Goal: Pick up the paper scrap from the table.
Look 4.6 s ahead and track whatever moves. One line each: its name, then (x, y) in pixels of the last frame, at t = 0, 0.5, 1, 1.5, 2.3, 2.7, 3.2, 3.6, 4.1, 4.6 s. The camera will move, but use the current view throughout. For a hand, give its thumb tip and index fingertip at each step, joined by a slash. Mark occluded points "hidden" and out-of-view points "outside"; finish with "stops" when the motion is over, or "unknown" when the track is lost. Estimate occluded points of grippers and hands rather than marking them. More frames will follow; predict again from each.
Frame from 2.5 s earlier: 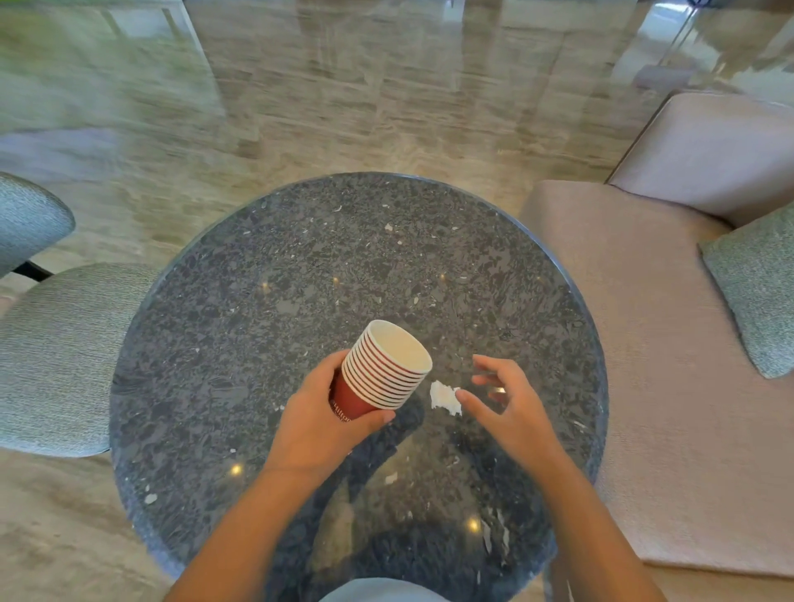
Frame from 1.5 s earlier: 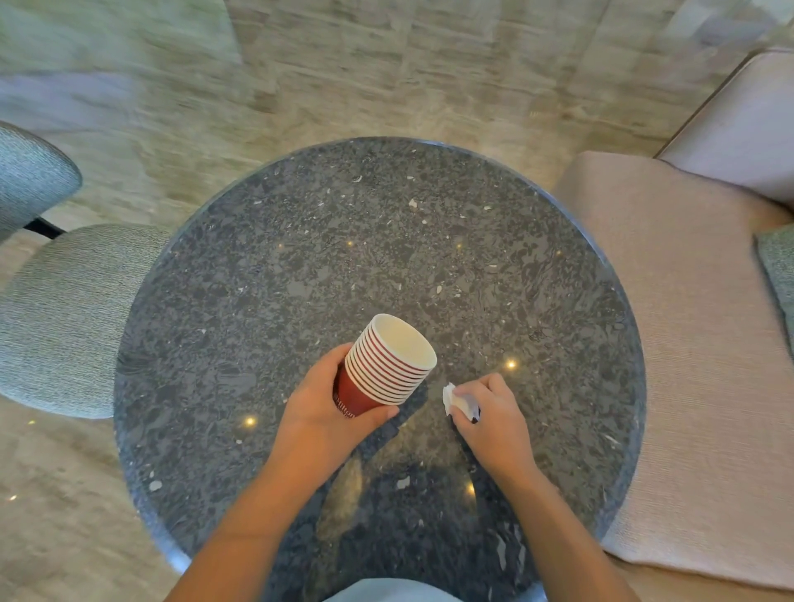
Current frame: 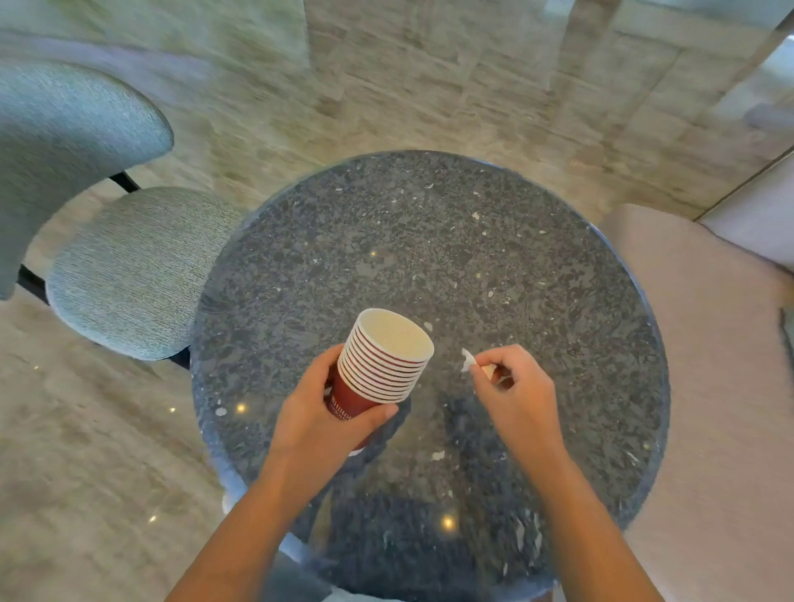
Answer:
stack of red paper cups: (376, 370) (148, 366) outside outside outside outside outside outside outside outside
white paper scrap: (471, 362) (283, 337) outside outside outside outside outside outside outside outside
left hand: (393, 414)/(362, 354) (158, 406)/(134, 346) outside outside outside outside outside outside outside outside
right hand: (468, 363)/(471, 370) (281, 340)/(282, 343) outside outside outside outside outside outside outside outside

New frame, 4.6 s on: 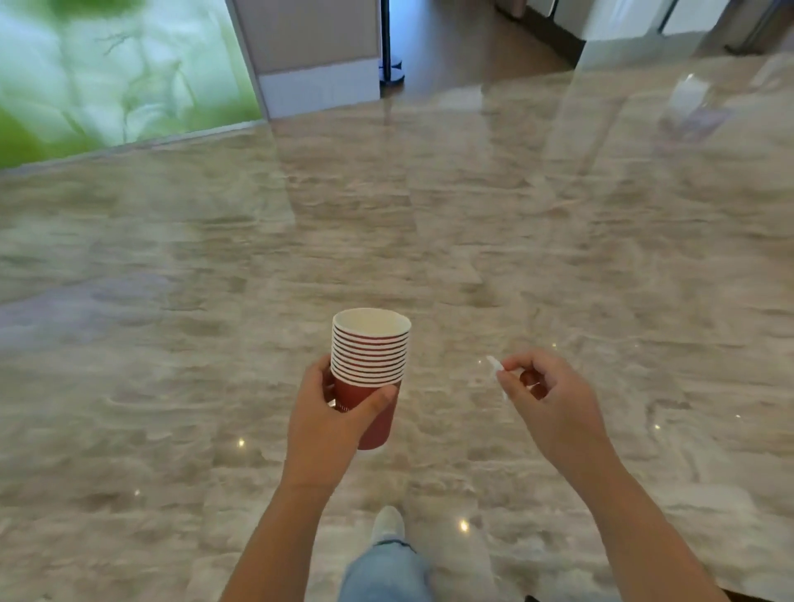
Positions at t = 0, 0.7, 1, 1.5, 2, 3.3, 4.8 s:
stack of red paper cups: (368, 370) (554, 197) (670, 117) (665, 77) (707, 28) outside outside
white paper scrap: (496, 366) (648, 206) (764, 141) (734, 94) (754, 41) outside outside
left hand: (393, 398)/(354, 355) (570, 208)/(546, 192) (676, 128)/(656, 114) (670, 82)/(656, 77) (711, 34)/(703, 27) outside outside
right hand: (494, 371)/(499, 373) (642, 219)/(648, 204) (758, 151)/(767, 137) (729, 103)/(733, 92) (748, 49)/(752, 38) outside outside

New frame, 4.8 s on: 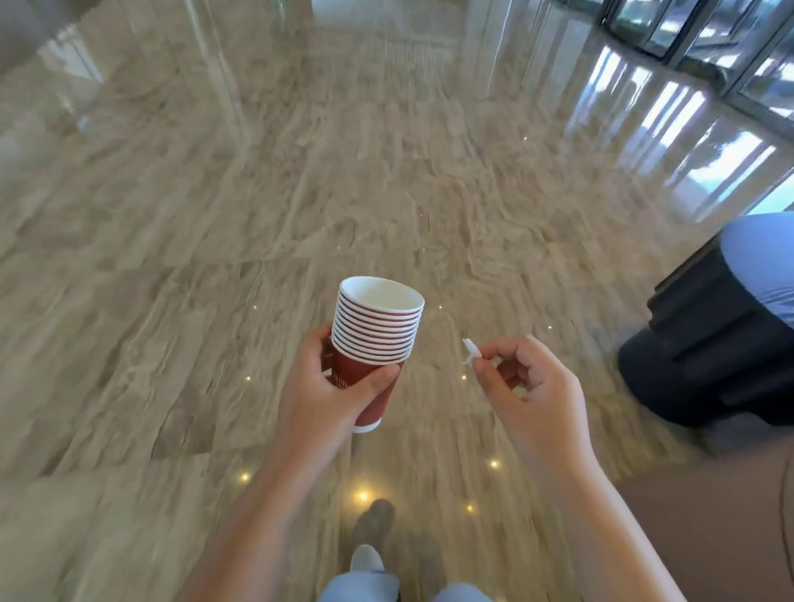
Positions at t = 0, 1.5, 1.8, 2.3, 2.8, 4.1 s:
stack of red paper cups: (372, 344) (398, 18) (406, 7) outside outside outside
white paper scrap: (473, 351) (428, 8) (436, 9) outside outside outside
left hand: (393, 377)/(355, 331) (403, 20)/(391, 20) (412, 10)/(401, 7) outside outside outside
right hand: (467, 363)/(471, 362) (427, 15)/(427, 7) (435, 16)/(434, 5) outside outside outside

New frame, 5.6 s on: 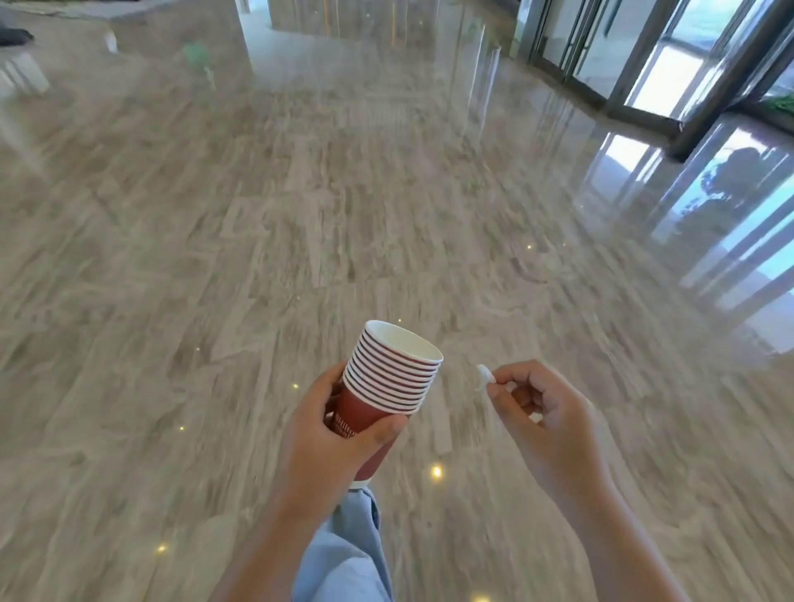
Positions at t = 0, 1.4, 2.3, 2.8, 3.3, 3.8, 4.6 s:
stack of red paper cups: (383, 389) (397, 51) (394, 11) outside outside outside outside
white paper scrap: (486, 376) (431, 50) (416, 11) outside outside outside outside
left hand: (401, 427)/(368, 368) (401, 52)/(391, 51) (396, 11)/(390, 12) outside outside outside outside
right hand: (486, 388)/(489, 393) (431, 59)/(429, 49) (416, 17)/(415, 9) outside outside outside outside

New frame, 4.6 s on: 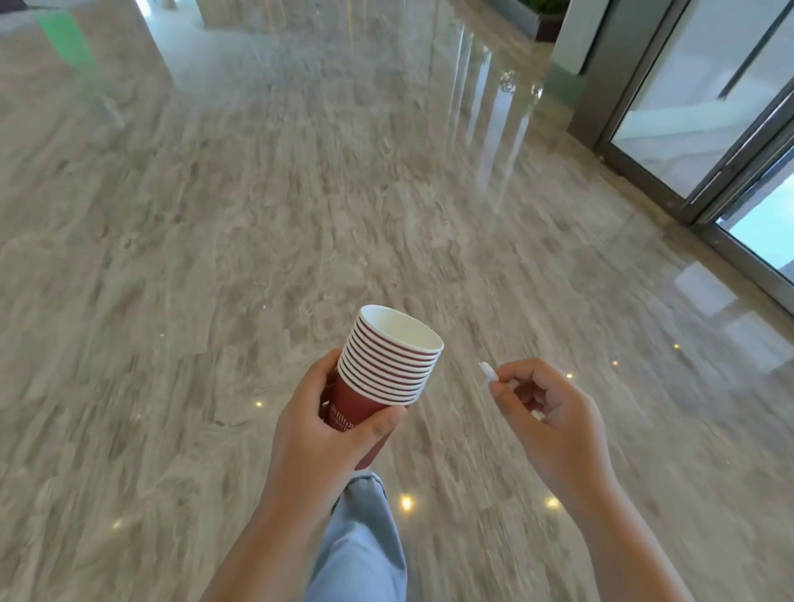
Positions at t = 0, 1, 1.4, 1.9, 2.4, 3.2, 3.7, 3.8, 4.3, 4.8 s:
stack of red paper cups: (378, 376) (347, 49) (367, 20) outside outside outside outside outside outside outside
white paper scrap: (489, 372) (395, 59) (401, 32) outside outside outside outside outside outside outside
left hand: (400, 422)/(366, 353) (353, 55)/(341, 48) (372, 25)/(363, 21) outside outside outside outside outside outside outside
right hand: (486, 384)/(492, 382) (395, 69)/(394, 58) (402, 41)/(400, 30) outside outside outside outside outside outside outside

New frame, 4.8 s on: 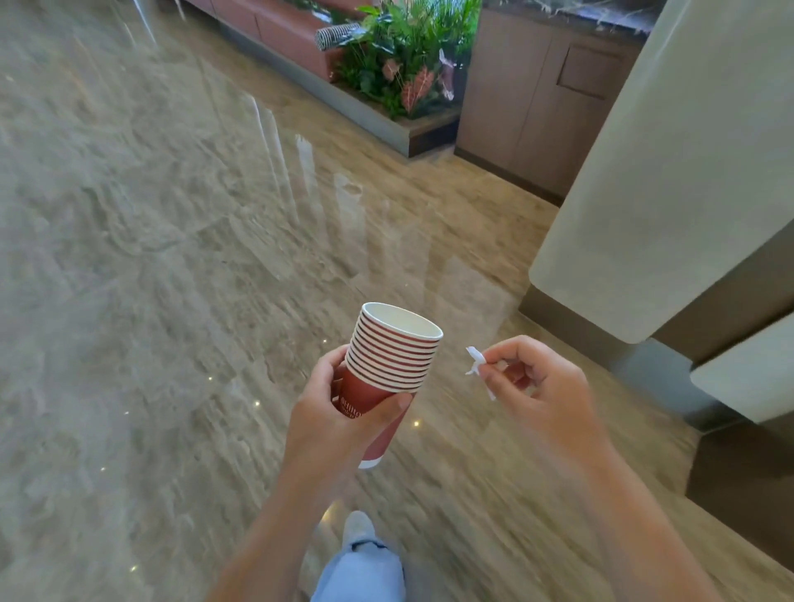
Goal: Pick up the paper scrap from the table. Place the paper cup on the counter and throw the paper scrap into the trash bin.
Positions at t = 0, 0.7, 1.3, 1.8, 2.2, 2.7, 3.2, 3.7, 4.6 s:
stack of red paper cups: (386, 371) (390, 140) (450, 66) (456, 17) (495, 12) outside outside outside outside
white paper scrap: (476, 360) (437, 146) (487, 81) (482, 15) (521, 15) outside outside outside outside
left hand: (407, 408)/(367, 348) (399, 142)/(381, 140) (457, 66)/(444, 67) (460, 17)/(452, 20) (497, 16)/(492, 10) outside outside outside outside
right hand: (474, 370)/(479, 372) (437, 155)/(438, 147) (486, 89)/(487, 79) (481, 21)/(481, 14) (520, 21)/(519, 13) (581, 4)/outside outside outside outside

